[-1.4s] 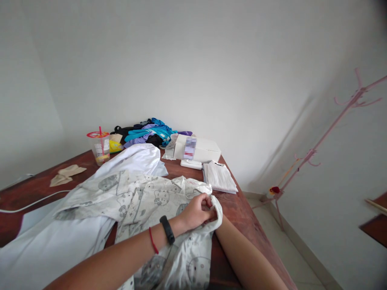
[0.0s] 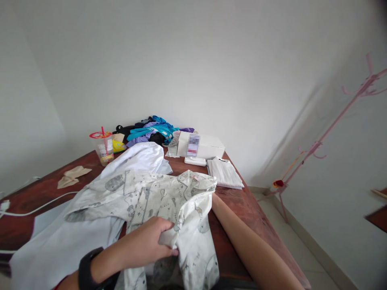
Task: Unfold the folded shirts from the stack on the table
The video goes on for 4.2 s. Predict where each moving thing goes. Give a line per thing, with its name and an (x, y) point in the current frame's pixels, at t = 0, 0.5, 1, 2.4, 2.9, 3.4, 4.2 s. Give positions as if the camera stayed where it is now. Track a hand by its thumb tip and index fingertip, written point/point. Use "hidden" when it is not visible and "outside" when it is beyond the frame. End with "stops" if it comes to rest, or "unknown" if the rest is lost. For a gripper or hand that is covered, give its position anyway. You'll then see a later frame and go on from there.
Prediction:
white shirt with grey cartoon print: (166, 211) (170, 222) (134, 212) (145, 218) (124, 205) (99, 190) (123, 203)
left hand: (175, 252)/(169, 242) (184, 213)/(172, 216) (128, 167)/(115, 166) (162, 172)/(160, 173) unknown

